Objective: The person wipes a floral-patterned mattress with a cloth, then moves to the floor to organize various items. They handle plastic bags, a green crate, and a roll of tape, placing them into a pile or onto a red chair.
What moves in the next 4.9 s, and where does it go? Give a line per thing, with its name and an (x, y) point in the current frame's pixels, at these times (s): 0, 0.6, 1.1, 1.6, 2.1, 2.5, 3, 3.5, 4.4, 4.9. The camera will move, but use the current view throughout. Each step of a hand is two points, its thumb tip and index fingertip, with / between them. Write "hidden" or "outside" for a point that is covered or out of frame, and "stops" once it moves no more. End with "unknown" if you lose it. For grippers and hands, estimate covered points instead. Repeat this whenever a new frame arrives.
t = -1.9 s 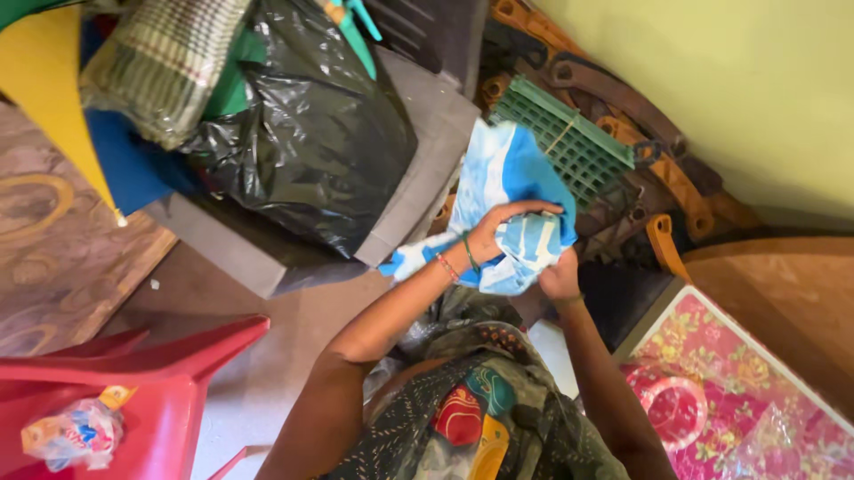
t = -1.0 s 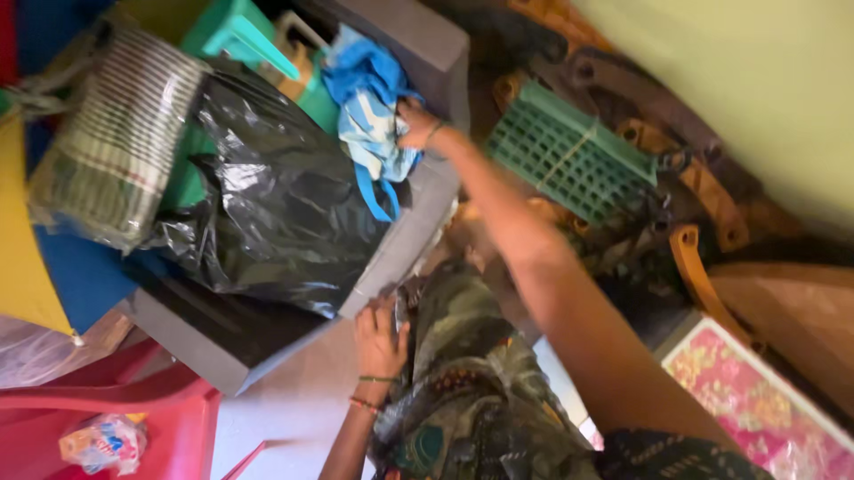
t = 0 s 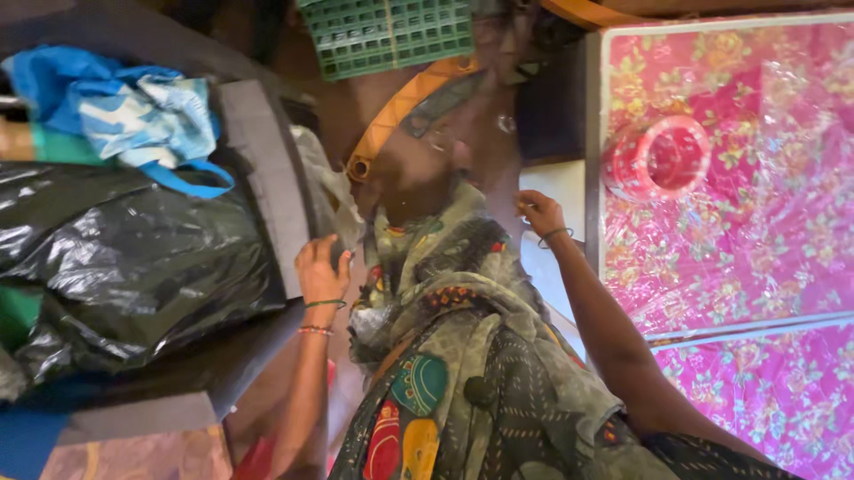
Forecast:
red wrapped coil: (670, 156) (670, 156) (674, 153) (684, 150) (616, 212) (523, 224) (513, 278) (478, 268) (346, 270) (345, 266)
red wrapped coil: (622, 165) (622, 165) (622, 165) (622, 165) (622, 165) (648, 160) (654, 140) (589, 167) (215, 120) (113, 136)
left hand: (347, 253)/(332, 235) (389, 236)/(381, 217) (487, 234)/(480, 215) (542, 239)/(533, 227) (615, 209)/(607, 205) (536, 219)/(520, 221) (526, 271)/(513, 274) (489, 267)/(485, 266) (367, 286)/(352, 285) (356, 271)/(362, 275)
right hand: (519, 202)/(516, 195) (565, 217)/(565, 209) (623, 193)/(660, 163) (670, 179)/(671, 170) (626, 253)/(629, 216) (617, 198)/(633, 171) (636, 160)/(643, 154) (599, 180)/(602, 169) (276, 150)/(239, 106) (181, 205)/(142, 165)

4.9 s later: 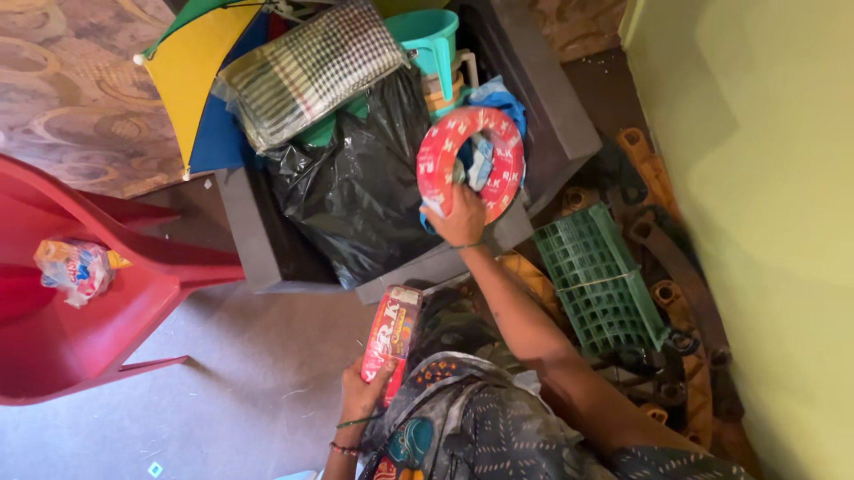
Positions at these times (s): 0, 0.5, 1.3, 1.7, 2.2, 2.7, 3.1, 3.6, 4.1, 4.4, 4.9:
red wrapped coil: (391, 343) (412, 322) (487, 128) (463, 63) (456, 54) (449, 50) (443, 83) (443, 83) hidden hidden hidden
red wrapped coil: (470, 164) (470, 170) (473, 214) (473, 214) (466, 179) (468, 177) (465, 179) (460, 184) stops
left hand: (392, 363)/(386, 362) (412, 343)/(405, 338) (451, 136)/(465, 132) (422, 19)/(448, 36) (446, 36)/outside (423, 27)/outside (457, 200)/(456, 159) (413, 306)/(404, 267) (387, 320)/(393, 288) (388, 382)/(366, 343) (299, 431)/(256, 417)
right hand: (423, 209)/(450, 180) (447, 240)/(456, 200) (512, 162)/(529, 130) (516, 108)/(517, 85) (482, 173)/(513, 132) (492, 172)/(519, 137) (487, 222)/(510, 195) (501, 246)/(512, 196) (511, 372)/(509, 362) (467, 388)/(469, 372) (288, 434)/(264, 418)

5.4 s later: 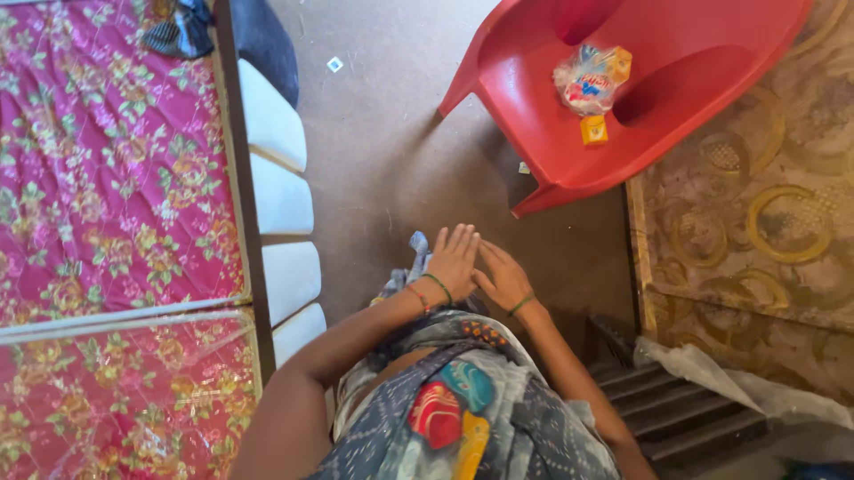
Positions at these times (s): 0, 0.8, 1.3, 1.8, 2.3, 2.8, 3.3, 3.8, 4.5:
clear printed plastic bag of items: (590, 79) (590, 79) (593, 78) (591, 86) (559, 100) (546, 101) (556, 89) (556, 60) outside
small yellow box: (594, 129) (594, 129) (590, 125) (599, 142) (593, 126) (578, 95) (619, 103) (606, 53) outside
left hand: (474, 279)/(473, 234) (499, 142)/(502, 117) (566, 97)/(567, 73) (572, 96)/(569, 90) (543, 99)/(539, 101) (532, 95)/(533, 100) (549, 91)/(538, 82) (565, 67)/(561, 69) outside
right hand: (475, 276)/(480, 243) (546, 145)/(557, 131) (578, 136)/(605, 118) (615, 150)/(603, 138) (605, 132)/(599, 130) (585, 102)/(594, 99) (623, 113)/(624, 110) (601, 68)/(615, 50) outside

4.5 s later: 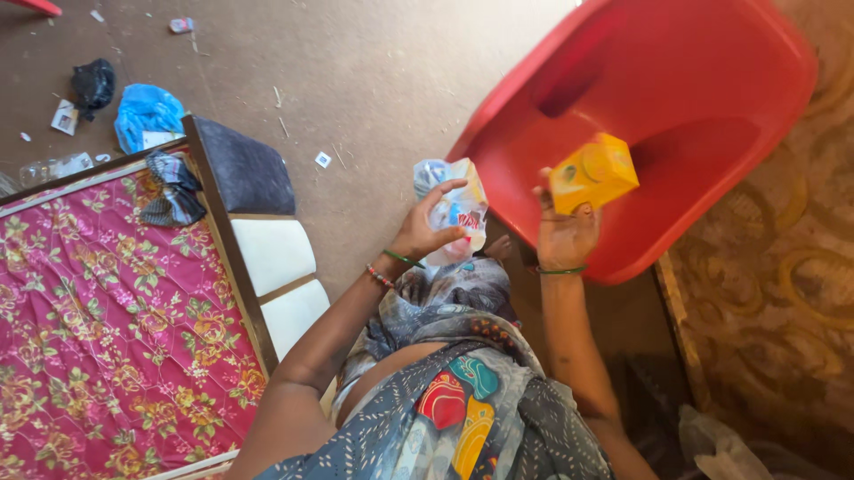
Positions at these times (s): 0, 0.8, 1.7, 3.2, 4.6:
clear printed plastic bag of items: (451, 209) (296, 187) (262, 154) outside outside
small yellow box: (592, 175) (361, 184) (270, 107) hidden hidden
left hand: (466, 233)/(464, 185) (342, 173)/(343, 160) (231, 90)/(235, 91) outside outside
right hand: (556, 199)/(555, 170) (382, 200)/(368, 159) (305, 103)/(291, 133) outside outside

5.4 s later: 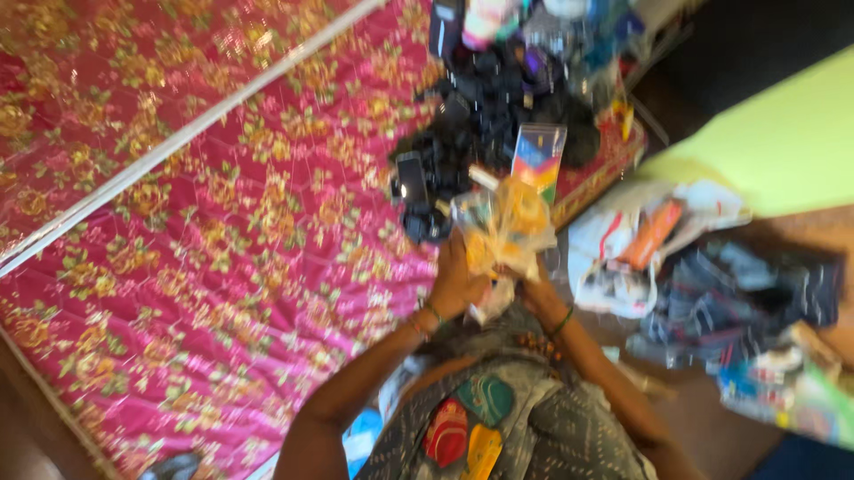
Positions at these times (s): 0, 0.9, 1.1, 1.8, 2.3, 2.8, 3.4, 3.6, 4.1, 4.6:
clear printed plastic bag of items: (503, 237) outside outside outside outside outside outside outside outside outside
left hand: (488, 276)/(460, 224) outside outside outside outside outside outside outside outside (464, 212)/(456, 195)
right hand: (506, 261)/(508, 237) outside outside outside outside outside outside outside outside (563, 185)/(560, 170)

